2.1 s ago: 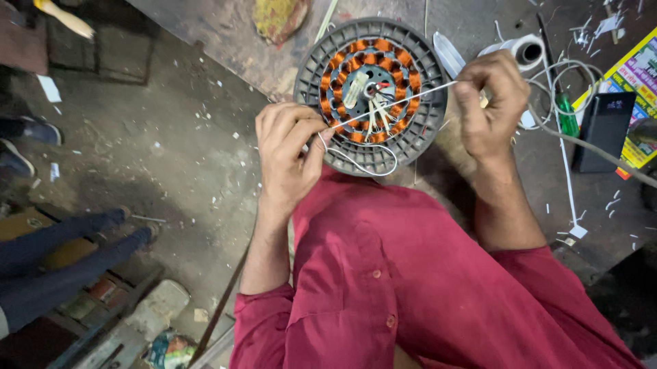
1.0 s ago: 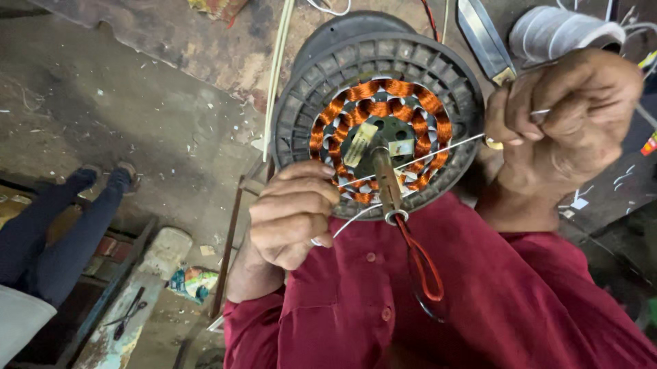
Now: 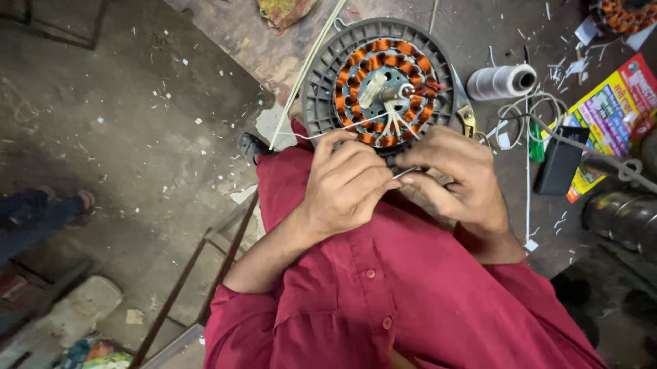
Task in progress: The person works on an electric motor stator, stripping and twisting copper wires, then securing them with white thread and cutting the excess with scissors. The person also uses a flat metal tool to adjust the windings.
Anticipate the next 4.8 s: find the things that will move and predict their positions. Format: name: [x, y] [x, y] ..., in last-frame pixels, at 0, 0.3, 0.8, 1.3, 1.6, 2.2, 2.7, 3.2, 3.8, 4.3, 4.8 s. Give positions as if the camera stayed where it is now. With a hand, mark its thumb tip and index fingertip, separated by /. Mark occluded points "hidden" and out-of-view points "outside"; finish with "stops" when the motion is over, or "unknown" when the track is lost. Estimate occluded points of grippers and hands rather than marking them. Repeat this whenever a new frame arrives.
copper-wound motor stator: [386, 94] [386, 94] [382, 106] [377, 91] [377, 91] [377, 91] [377, 91] [377, 91] [377, 91] [386, 98] [362, 115]
length of white thread: [370, 125] [382, 127] [385, 131] [364, 127] [363, 161] [383, 195] [394, 181] [405, 144] [382, 152] [389, 168] [357, 203]
left hand: [397, 177]/[388, 174] [388, 163]/[377, 154] [394, 165]/[370, 123] [354, 158]/[309, 115] [331, 221]/[330, 216] [354, 212]/[349, 206] [376, 190]/[375, 188] [398, 174]/[389, 146] [369, 170]/[352, 127] [388, 63]/[395, 21] [325, 71]/[402, 21]
right hand: [408, 176]/[407, 160] [433, 127]/[442, 124] [414, 119]/[426, 117] [423, 117]/[434, 79] [388, 197]/[383, 177] [398, 190]/[389, 169] [409, 181]/[412, 171] [417, 119]/[432, 117] [390, 159]/[401, 113] [451, 149]/[495, 87] [398, 176]/[421, 177]

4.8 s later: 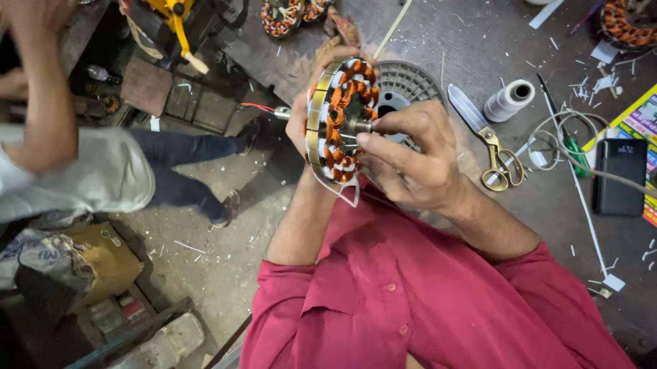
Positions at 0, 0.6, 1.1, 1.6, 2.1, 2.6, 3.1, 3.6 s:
copper-wound motor stator: [341, 120] [294, 122] [345, 175] [374, 160] [390, 139] [380, 139] [388, 140] [380, 132]
length of white thread: [347, 190] [395, 199] [392, 187] [389, 175] [392, 162] [394, 165] [393, 165] hidden
left hand: [307, 87]/[351, 59] [257, 96]/[298, 67] [325, 146]/[333, 119] [359, 99]/[363, 139] [406, 126]/[394, 117] [389, 136]/[376, 100] [399, 141]/[396, 115] [407, 153]/[395, 140]
right hand: [363, 152]/[365, 136] [517, 235]/[517, 242] [382, 208]/[375, 168] [398, 184]/[383, 176] [400, 175]/[384, 163] [396, 177]/[383, 163] [393, 177]/[386, 163] [393, 158]/[387, 143]

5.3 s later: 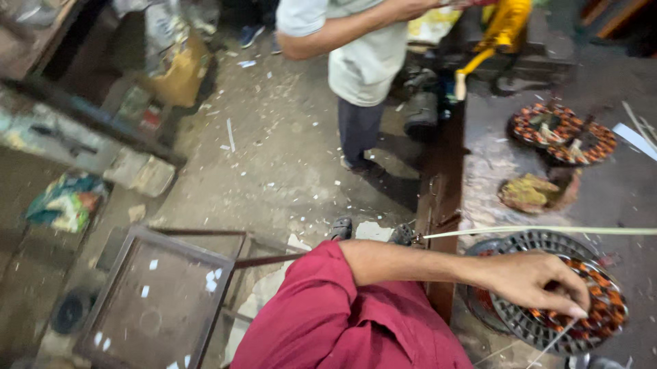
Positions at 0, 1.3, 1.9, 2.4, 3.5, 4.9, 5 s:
copper-wound motor stator: [580, 302] [594, 328] stops
length of white thread: [549, 346] [626, 360] [618, 362] [539, 361] [567, 344] [557, 349] [580, 352]
left hand: [583, 319]/[585, 318] [572, 342]/[575, 341] [545, 356]/[579, 358] [540, 368]/[551, 361] [532, 361]/[540, 357] [539, 350]/[567, 354] [539, 330]/[577, 339]

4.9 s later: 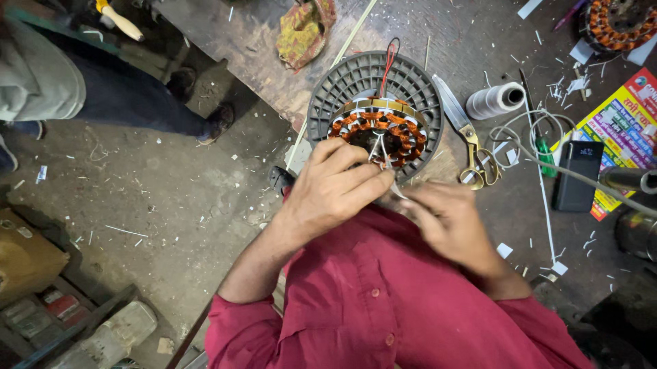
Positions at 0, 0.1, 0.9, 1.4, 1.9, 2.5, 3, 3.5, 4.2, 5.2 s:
copper-wound motor stator: [378, 133] [378, 133] [378, 133] [378, 133] [378, 133] [378, 133] [378, 133] [378, 133] [378, 133] [419, 127]
length of white thread: [386, 164] [396, 149] [395, 142] [406, 163] [384, 155] [385, 168] [388, 169] [375, 142] [393, 148] [408, 156]
brass-handled scissors: [468, 134] [468, 134] [468, 134] [468, 134] [468, 134] [468, 134] [468, 134] [468, 134] [468, 134] [484, 132]
left hand: [374, 189]/[386, 173] [360, 177]/[379, 155] [345, 186]/[354, 173] [376, 184]/[393, 153] [380, 175]/[390, 172] [382, 169]/[379, 164] [384, 182]/[380, 181] [342, 170]/[332, 172] [367, 207]/[370, 200] [408, 138]/[408, 125]
right hand: [408, 202]/[402, 188] [437, 197]/[425, 191] [495, 153]/[469, 173] [436, 228]/[424, 219] [407, 169]/[405, 157] [396, 168]/[399, 150] [401, 178]/[406, 174] [451, 169]/[449, 168] [409, 197]/[413, 192] [491, 173]/[498, 157]

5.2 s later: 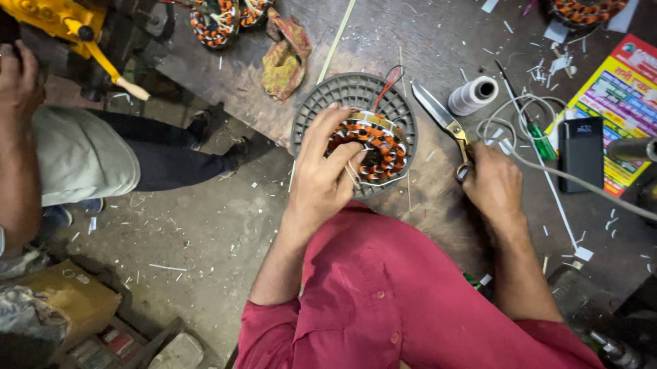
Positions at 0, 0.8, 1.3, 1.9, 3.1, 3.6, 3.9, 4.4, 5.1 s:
copper-wound motor stator: [368, 147] [360, 141] [355, 158] [356, 164] [351, 155] stops
length of white thread: [356, 176] [352, 175] [361, 201] [359, 204] [290, 126] stops
brass-handled scissors: [456, 131] [425, 205] [406, 201] [399, 200] [405, 159] stops
left hand: [362, 157]/[358, 146] [359, 160]/[352, 155] [367, 185]/[359, 176] [356, 193]/[359, 186] [281, 132]/[286, 100] [339, 153]/[321, 136] [333, 153]/[323, 136] [335, 155]/[324, 143] [336, 159]/[328, 136]
right hand: [471, 168]/[475, 152] [476, 210]/[444, 224] [462, 207]/[423, 222] [446, 208]/[417, 220] [388, 173]/[395, 146] [367, 157]/[372, 129] [366, 160]/[372, 132] [363, 162]/[369, 133] [370, 162]/[355, 151]

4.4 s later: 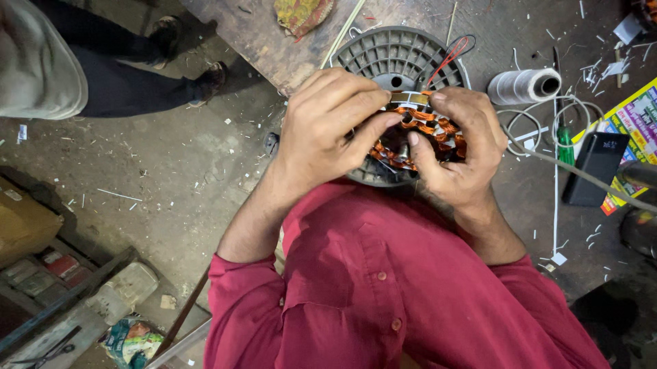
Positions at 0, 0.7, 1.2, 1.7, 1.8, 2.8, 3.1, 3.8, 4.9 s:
copper-wound motor stator: [413, 129] [411, 123] [414, 125] [423, 124] [421, 124] [421, 126] [419, 128] [423, 141] [407, 83]
left hand: [392, 120]/[384, 101] [386, 123]/[390, 93] [390, 124]/[394, 96] [401, 133]/[417, 117] [400, 133]/[416, 119] [401, 136]/[425, 125] [412, 137]/[395, 77] [426, 145]/[420, 78] [363, 122]/[360, 99]
right hand: [415, 134]/[440, 102] [420, 136]/[412, 119] [426, 131]/[428, 122] [423, 137]/[479, 122] [421, 138]/[476, 123] [421, 138]/[467, 123] [429, 140]/[490, 107] [437, 155]/[486, 104] [409, 91]/[411, 72]

